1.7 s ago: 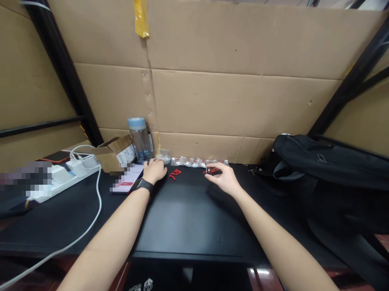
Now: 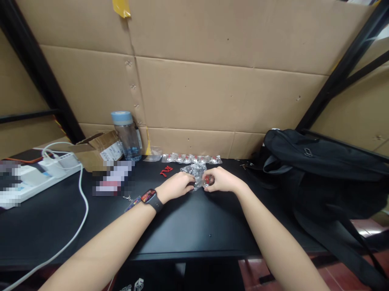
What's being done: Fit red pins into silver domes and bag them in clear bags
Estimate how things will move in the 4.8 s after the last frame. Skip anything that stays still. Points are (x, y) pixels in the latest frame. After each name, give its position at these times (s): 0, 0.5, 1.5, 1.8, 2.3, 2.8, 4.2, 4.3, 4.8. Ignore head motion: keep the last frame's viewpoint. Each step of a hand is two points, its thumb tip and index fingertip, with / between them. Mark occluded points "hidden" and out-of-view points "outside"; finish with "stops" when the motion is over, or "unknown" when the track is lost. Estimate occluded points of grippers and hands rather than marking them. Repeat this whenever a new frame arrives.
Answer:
pair of silver domes with red pins: (209, 179) (207, 177) (200, 181) (197, 184) (193, 182) (191, 181) (197, 177) stops
right hand: (207, 190)/(204, 183) (206, 186)/(203, 179) (200, 190)/(197, 184) (200, 188)/(198, 185) (199, 184)/(199, 176) (195, 180)/(197, 170) (202, 185)/(198, 181) (200, 185)/(199, 182) (200, 174)/(200, 176)

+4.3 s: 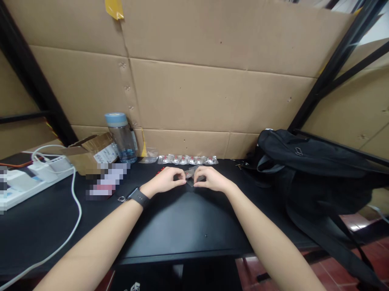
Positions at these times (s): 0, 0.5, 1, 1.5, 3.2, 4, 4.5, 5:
silver dome: hidden hidden hidden hidden (214, 174) (213, 172) (214, 165) (200, 164)
red pin: hidden hidden hidden hidden hidden hidden (162, 171) (184, 172)
left hand: (187, 181)/(185, 182) (186, 177)/(184, 177) (183, 171)/(186, 174) (181, 171)/(186, 173) (203, 157)/(200, 159) (174, 169)/(182, 168) (160, 177)/(160, 176) (187, 174)/(185, 173)
right hand: (196, 185)/(195, 183) (196, 175)/(197, 177) (194, 179)/(193, 168) (197, 177)/(193, 174) (196, 197)/(193, 190) (213, 178)/(209, 172) (214, 171)/(211, 162) (200, 173)/(200, 160)

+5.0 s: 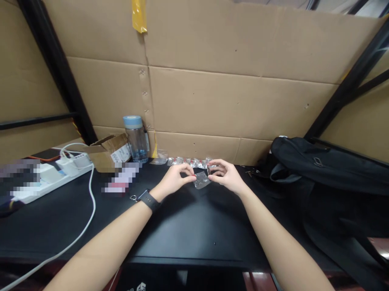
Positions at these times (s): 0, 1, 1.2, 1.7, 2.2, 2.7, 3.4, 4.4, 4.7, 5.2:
silver dome: (210, 169) (201, 174) (201, 174) (198, 175) (198, 175) (199, 176) (202, 177) (190, 207) stops
silver dome: hidden hidden hidden hidden hidden hidden hidden (222, 180) (222, 177) (202, 169)
red pin: (194, 175) (198, 174) (198, 173) (196, 174) (197, 174) (199, 175) (201, 177) (190, 203) stops
red pin: hidden hidden hidden hidden hidden hidden hidden (172, 172) (170, 173) (198, 171)
left hand: (197, 179)/(194, 177) (198, 175)/(199, 176) (198, 175)/(199, 176) (195, 175)/(196, 176) (196, 174)/(197, 176) (198, 175)/(198, 177) (200, 185)/(201, 184) (169, 173)/(170, 174) (171, 174)/(169, 176) (198, 175)/(198, 172)
right hand: (210, 178)/(210, 165) (202, 184)/(203, 169) (201, 184)/(203, 170) (199, 185)/(201, 172) (200, 181)/(200, 173) (202, 176)/(200, 176) (205, 177)/(204, 179) (224, 184)/(218, 180) (222, 181)/(218, 175) (205, 176)/(203, 167)

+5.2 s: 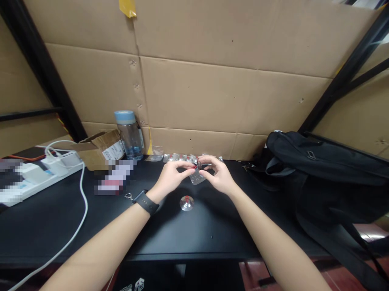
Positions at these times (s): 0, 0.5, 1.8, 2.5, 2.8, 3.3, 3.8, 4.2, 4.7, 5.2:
silver dome: (187, 203) (187, 203) (187, 203) (187, 203) (186, 202) (193, 183) (204, 162) (195, 168) (197, 169) (195, 172)
silver dome: (199, 165) (195, 169) (193, 172) (184, 181) (179, 172) (184, 165) (188, 162) (193, 167) (194, 169) (193, 172)
red pin: (187, 199) (187, 199) (187, 199) (187, 199) (187, 198) (196, 181) (208, 162) (198, 168) (201, 168) hidden
red pin: (194, 167) (192, 168) hidden (184, 179) (179, 169) (182, 163) (185, 164) (190, 167) (191, 169) (190, 171)
left hand: (195, 170)/(194, 168) (193, 170)/(194, 170) (190, 167)/(194, 166) (184, 178)/(187, 180) (179, 170)/(180, 173) (182, 165)/(183, 166) (188, 166)/(186, 167) (194, 169)/(192, 170) (194, 171)/(193, 171) (194, 172)/(193, 172)
right hand: (201, 172)/(200, 162) (197, 176)/(196, 165) (199, 172)/(197, 174) (197, 190)/(194, 186) (189, 202)/(186, 200) (195, 182)/(194, 183) (208, 163)/(207, 164) (199, 169)/(198, 169) (198, 169)/(200, 170) (198, 173)/(196, 165)

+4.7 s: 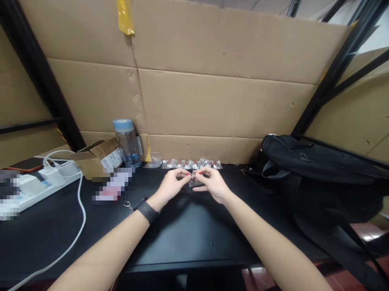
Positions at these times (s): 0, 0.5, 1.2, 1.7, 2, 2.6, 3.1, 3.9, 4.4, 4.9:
silver dome: (194, 175) (193, 178) (209, 177) (206, 189) (208, 193) (204, 187) (198, 183) stops
silver dome: (192, 175) (191, 178) (208, 177) (204, 189) (206, 194) (203, 187) (197, 184) stops
left hand: (192, 176)/(191, 177) (192, 178)/(191, 178) (196, 202)/(203, 193) (194, 204)/(201, 196) (194, 204)/(201, 196) (193, 210)/(201, 199) (192, 210)/(201, 201) (190, 188)/(188, 188) (183, 178)/(181, 174) (190, 191)/(197, 181)
right hand: (196, 175)/(198, 175) (196, 179)/(194, 171) (208, 185)/(203, 179) (204, 197)/(204, 191) (213, 200)/(206, 195) (203, 195)/(201, 191) (199, 185)/(198, 179) (201, 186)/(201, 186) (202, 183)/(201, 174) (203, 186)/(197, 184)

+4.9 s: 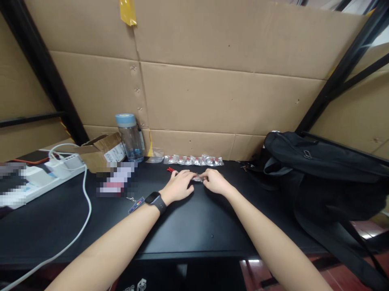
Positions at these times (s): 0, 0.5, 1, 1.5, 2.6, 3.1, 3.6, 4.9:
small clear plastic bag: (198, 178) (194, 175) (193, 176) (160, 158) (176, 170) (176, 170) (176, 170) hidden
silver dome: (198, 178) (194, 176) (193, 175) (162, 158) (177, 170) (177, 170) (177, 170) hidden
silver dome: (197, 178) (194, 176) (192, 175) (161, 158) (176, 170) (176, 170) (176, 170) hidden
silver dome: hidden hidden hidden (217, 176) (217, 175) (218, 175) (216, 177) (196, 172)
red pin: (170, 170) (170, 170) (170, 170) (170, 170) hidden (165, 174) (177, 193) (193, 172)
red pin: (172, 171) (172, 171) (172, 171) (172, 171) hidden (166, 174) (172, 194) (174, 196)
left hand: (191, 186)/(198, 176) (190, 178)/(192, 176) (190, 180)/(190, 174) (156, 160)/(156, 152) (170, 171)/(172, 163) (165, 174)/(165, 167) (177, 191)/(177, 191) (193, 173)/(194, 174)
right hand: (205, 181)/(199, 179) (199, 175)/(198, 178) (197, 179)/(199, 177) (214, 167)/(211, 164) (218, 180)/(214, 172) (218, 180)/(216, 175) (217, 182)/(214, 176) (199, 179)/(197, 165)

